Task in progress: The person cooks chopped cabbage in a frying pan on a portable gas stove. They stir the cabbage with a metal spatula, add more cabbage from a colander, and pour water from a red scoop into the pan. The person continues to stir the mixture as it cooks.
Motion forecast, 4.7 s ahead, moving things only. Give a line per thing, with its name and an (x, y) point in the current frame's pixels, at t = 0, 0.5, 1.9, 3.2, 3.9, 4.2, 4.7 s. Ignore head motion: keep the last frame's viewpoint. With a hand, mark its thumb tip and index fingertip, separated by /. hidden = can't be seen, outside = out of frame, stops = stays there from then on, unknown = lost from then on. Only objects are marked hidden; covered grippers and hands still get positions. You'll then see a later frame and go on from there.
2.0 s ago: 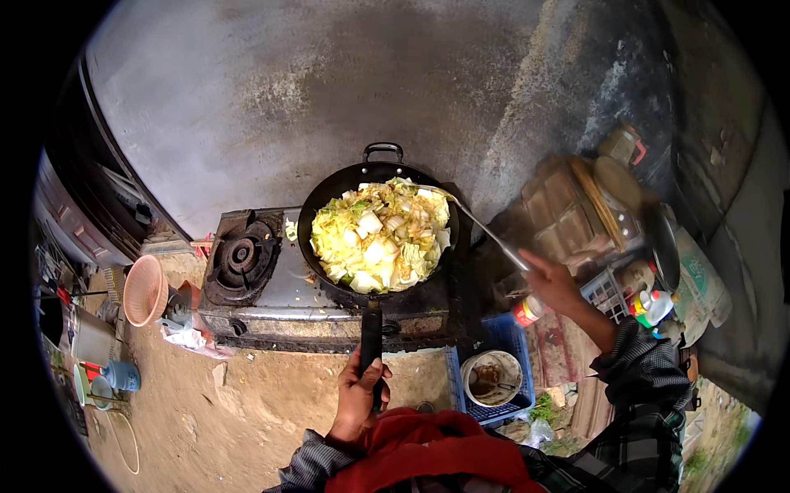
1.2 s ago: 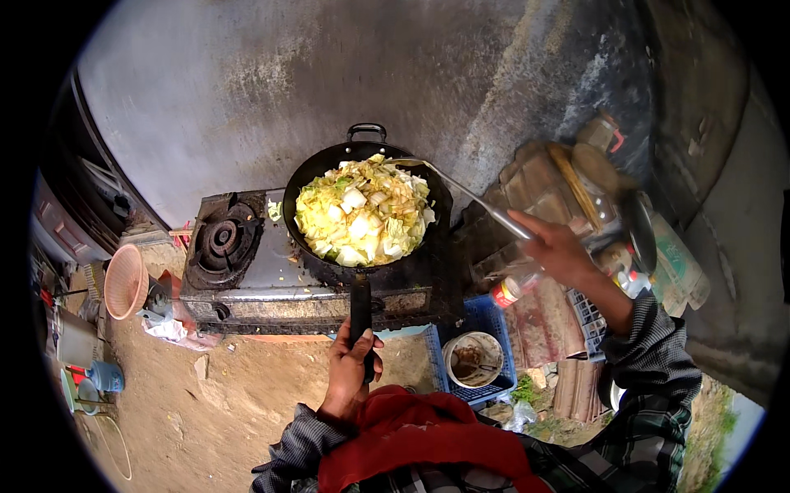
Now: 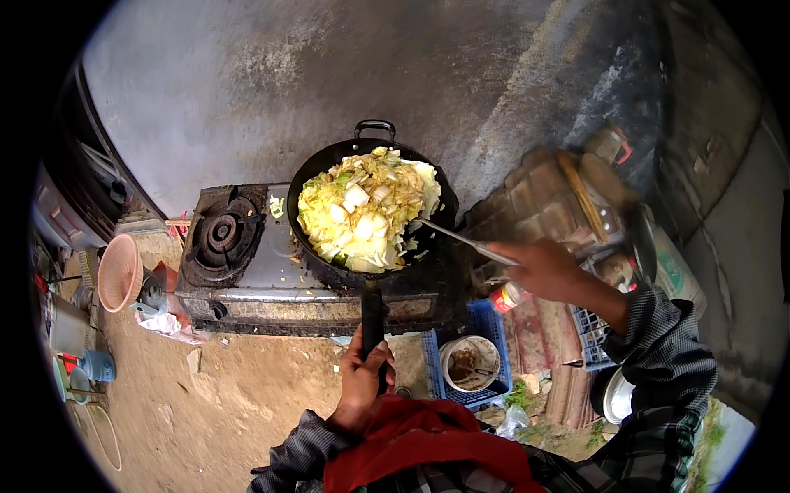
metal spatula: (454, 235) (473, 251) (479, 225) (461, 216) (369, 205) (421, 234) (434, 203)
right hand: (517, 272)/(496, 247) (576, 280)/(549, 255) (572, 265)/(546, 228) (489, 273)/(490, 248) (455, 249)/(436, 216) (502, 284)/(485, 255) (495, 256)/(483, 227)

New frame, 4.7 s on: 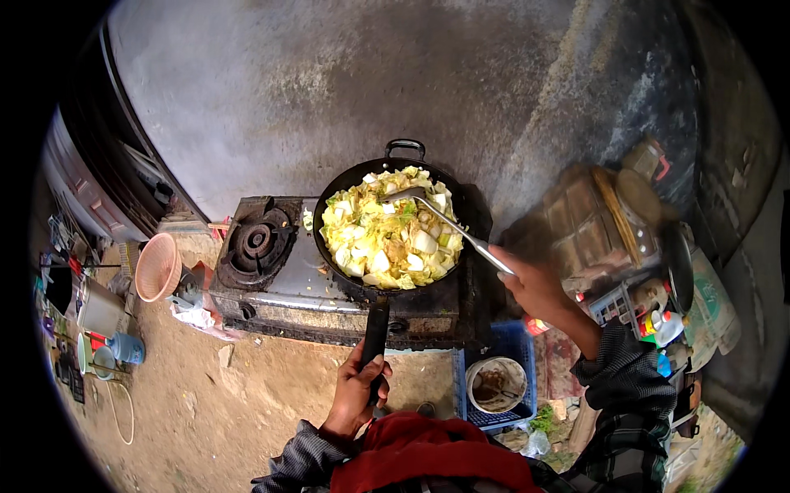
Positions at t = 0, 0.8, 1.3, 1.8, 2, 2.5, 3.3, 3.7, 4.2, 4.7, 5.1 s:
metal spatula: (449, 223) (468, 201) (448, 199) (445, 260) (480, 217) (439, 190) (414, 242) (463, 224) (418, 178) (398, 211) (357, 216)
right hand: (509, 278)/(497, 249) (509, 211)/(501, 204) (504, 237)/(493, 213) (519, 330)/(508, 302) (557, 286)/(547, 255) (494, 192)/(482, 188) (486, 308)/(470, 279) (536, 288)/(526, 259) (475, 182)/(461, 176) (491, 240)/(462, 220) (477, 215)/(430, 206)

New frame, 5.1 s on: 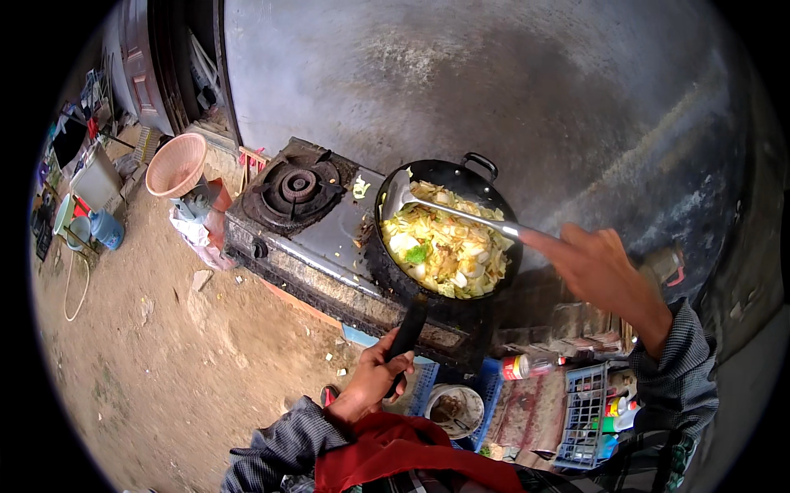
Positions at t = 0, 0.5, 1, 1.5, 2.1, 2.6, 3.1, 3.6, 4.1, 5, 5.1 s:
metal spatula: (454, 212) (448, 207) (463, 192) (473, 203) (544, 268) (549, 289) (536, 284) (551, 265) (545, 243) (491, 261) (496, 261)
left hand: (408, 358)/(406, 330) (406, 362)/(403, 332) (406, 360)/(406, 332) (403, 354)/(403, 332) (395, 350)/(398, 339) stops
right hand: (559, 260)/(529, 235) (522, 232)/(494, 215) (539, 219)/(513, 203) (542, 247)/(519, 227) (605, 339)/(595, 316) (604, 340)/(585, 320) (589, 331)/(571, 312) (594, 312)/(583, 290) (589, 281)/(572, 262) (508, 334)/(519, 306) (503, 338)/(516, 310)

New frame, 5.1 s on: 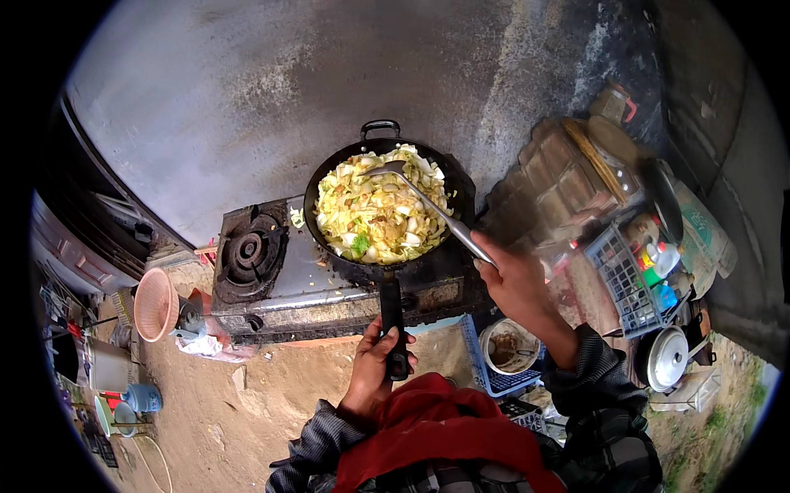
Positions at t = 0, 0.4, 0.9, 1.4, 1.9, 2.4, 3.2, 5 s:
metal spatula: (428, 203) (402, 230) (385, 234) (386, 238) (384, 247) (381, 226) (397, 252) hidden
left hand: (393, 329)/(394, 317) (369, 311)/(404, 314) (361, 304)/(394, 303) (384, 308)/(397, 312) (387, 313)/(387, 309) (359, 272)/(355, 265) (412, 322)/(370, 293) outside
right hand: (480, 265)/(476, 233) (412, 303)/(426, 268) (384, 310)/(390, 284) (415, 336)/(418, 317) (469, 402)/(474, 386) (483, 451)/(487, 441) (525, 466)/(520, 457) outside

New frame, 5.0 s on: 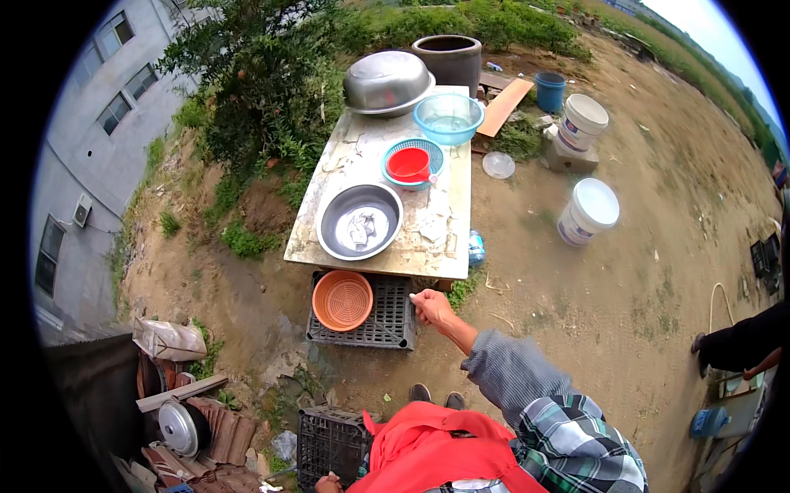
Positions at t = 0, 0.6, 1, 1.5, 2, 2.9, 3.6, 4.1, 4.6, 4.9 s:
red plastic water scoop: (409, 165) (409, 156) (406, 160) (318, 168) (280, 454) (275, 489) (269, 491) (272, 491) stops
left hand: (331, 466)/(336, 475) (370, 457)/(377, 458) (437, 448)/(445, 449) (466, 468)/(473, 466) outside outside/(274, 488) (280, 489)/(275, 488) (278, 487)/(270, 485) stops
right hand: (414, 298)/(418, 305) (435, 187)/(448, 186) (430, 166)/(431, 172) (360, 193)/(357, 198) (321, 425)/(320, 422) (331, 489)/(328, 479) stops

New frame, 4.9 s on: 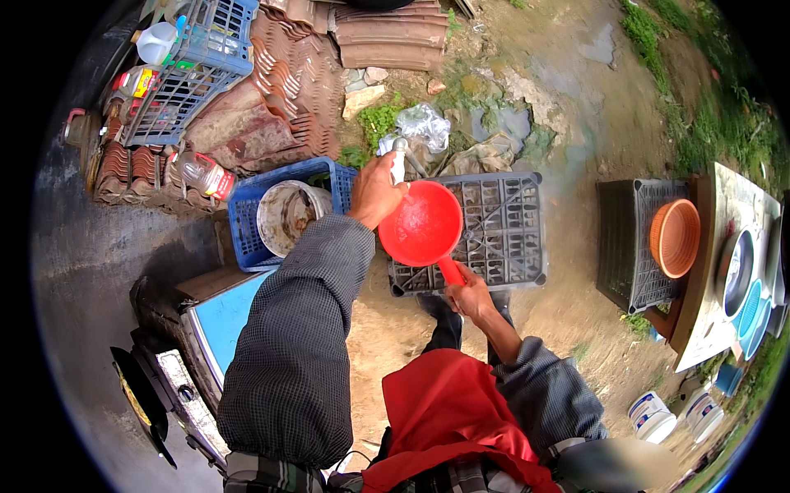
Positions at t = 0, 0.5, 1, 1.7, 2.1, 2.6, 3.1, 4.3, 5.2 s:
red plastic water scoop: (421, 224) (411, 246) (206, 355) (89, 388) (86, 359) (89, 358) (97, 380) (129, 432) (101, 392)
left hand: (404, 185)/(393, 156) (356, 233)/(324, 212) (414, 454)/(408, 455) (354, 461)/(359, 457) (383, 463)/(386, 459) (380, 453)/(388, 447) (397, 446)/(407, 441) (389, 458)/(398, 456) (390, 448)/(396, 445)
right hand: (447, 290)/(451, 263) (460, 305)/(455, 278) (306, 407)/(277, 354) (83, 381)/(82, 363) (82, 351)/(77, 331) (83, 345)/(81, 333) (92, 366)/(87, 352) (116, 413)/(112, 404) (88, 372)/(84, 364)

